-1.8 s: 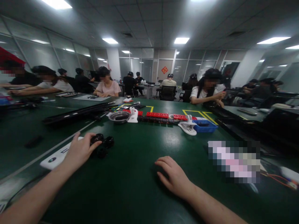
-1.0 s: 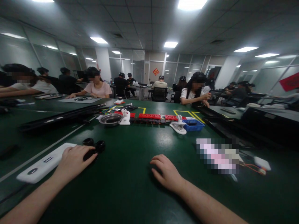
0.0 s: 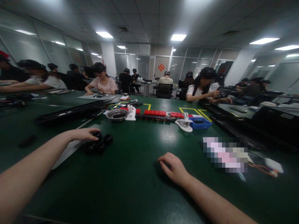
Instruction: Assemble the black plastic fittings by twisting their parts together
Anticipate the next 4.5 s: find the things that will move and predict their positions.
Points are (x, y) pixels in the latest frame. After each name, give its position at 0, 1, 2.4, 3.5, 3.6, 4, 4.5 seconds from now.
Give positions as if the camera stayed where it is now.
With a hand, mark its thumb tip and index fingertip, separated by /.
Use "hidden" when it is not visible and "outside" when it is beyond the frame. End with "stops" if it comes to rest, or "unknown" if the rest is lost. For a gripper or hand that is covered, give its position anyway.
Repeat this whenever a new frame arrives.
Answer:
black plastic fitting: (119, 141) (160, 148) (164, 160) stops
right hand: (162, 163)/(158, 163) (175, 150)/(172, 149) (164, 165)/(162, 150) (166, 167)/(159, 153) (165, 167)/(161, 150) (166, 166)/(161, 151) (165, 166)/(162, 148)

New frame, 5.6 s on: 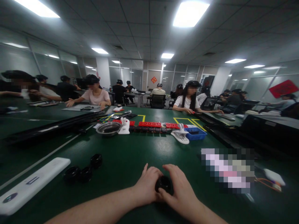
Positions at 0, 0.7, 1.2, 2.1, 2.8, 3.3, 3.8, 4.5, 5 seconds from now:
black plastic fitting: (164, 185) (162, 184) (162, 184) (163, 184) (162, 184) (163, 169) (140, 157) (159, 179) (158, 180)
left hand: (166, 200)/(165, 181) (164, 199)/(165, 180) (164, 200)/(165, 179) (166, 200)/(165, 181) (164, 198)/(167, 177) (167, 177)/(164, 174) (138, 151)/(146, 157) (162, 192)/(159, 178) (162, 191)/(159, 176)
right hand: (164, 190)/(161, 171) (162, 189)/(159, 175) (164, 191)/(159, 175) (164, 191)/(161, 169) (168, 193)/(160, 168) (163, 165)/(164, 157) (141, 148)/(144, 145) (159, 180)/(158, 163) (161, 188)/(159, 161)

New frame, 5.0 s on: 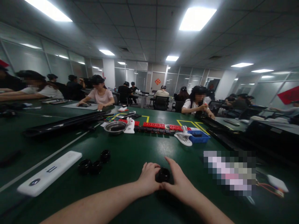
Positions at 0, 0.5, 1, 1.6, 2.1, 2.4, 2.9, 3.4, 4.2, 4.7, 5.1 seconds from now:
right hand: (165, 182)/(164, 159) (161, 180)/(162, 166) (165, 177)/(165, 163) (166, 182)/(164, 160) (164, 181)/(164, 160) (164, 185)/(163, 162) (164, 182)/(165, 160) (165, 179)/(166, 161) (168, 182)/(162, 164) (167, 183)/(162, 164) (165, 180)/(164, 161)

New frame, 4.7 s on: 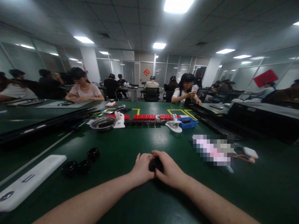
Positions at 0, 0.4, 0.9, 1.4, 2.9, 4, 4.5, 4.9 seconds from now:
right hand: (159, 170)/(152, 153) (157, 168)/(155, 150) (153, 164)/(156, 149) (152, 168)/(156, 148) (155, 168)/(154, 150) (160, 171)/(153, 154) (160, 170)/(153, 154) (155, 169)/(155, 151)

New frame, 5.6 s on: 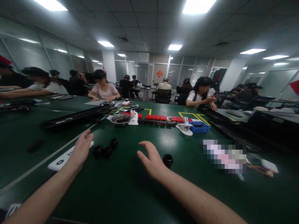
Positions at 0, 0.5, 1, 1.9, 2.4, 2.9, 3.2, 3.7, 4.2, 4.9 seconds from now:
black plastic fitting: (114, 144) (113, 143) (128, 137) (169, 133) (166, 132) stops
black plastic fitting: (107, 152) (106, 149) (120, 145) (163, 135) (163, 135) (164, 138) stops
black plastic fitting: (98, 151) (99, 153) (115, 147) (160, 136) (159, 135) stops
left hand: (91, 133)/(90, 130) (106, 157)/(107, 143) (122, 149)/(123, 142) (165, 140)/(165, 134) (167, 139)/(164, 127) (160, 139)/(159, 132) (158, 137)/(156, 130) (169, 166)/(165, 159) (164, 166)/(165, 158) (165, 167)/(163, 159)
right hand: (140, 152)/(139, 144) (116, 145)/(111, 133) (127, 139)/(127, 136) (168, 133)/(167, 131) (166, 131)/(166, 125) (174, 143)/(173, 141) (177, 141)/(174, 140) (165, 155)/(165, 150) (166, 162)/(163, 149) (163, 166)/(164, 148)

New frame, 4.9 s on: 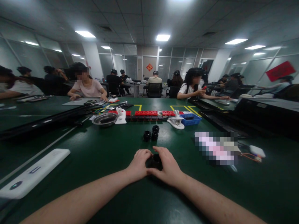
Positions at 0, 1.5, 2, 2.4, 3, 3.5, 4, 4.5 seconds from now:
black plastic ring nut: hidden hidden hidden hidden (159, 137) (161, 139) (157, 161) (158, 162)
left hand: (155, 169)/(153, 160) (153, 171)/(154, 160) (155, 171)/(155, 161) (153, 171)/(155, 161) (157, 174)/(154, 161) (158, 175)/(155, 161) (156, 173)/(155, 164) (154, 174)/(155, 162)
right hand: (152, 170)/(152, 149) (152, 167)/(153, 147) (155, 167)/(157, 148) (157, 169)/(154, 150) (154, 141)/(157, 135) (157, 141)/(160, 136) (156, 167)/(155, 155) (156, 167)/(156, 152)

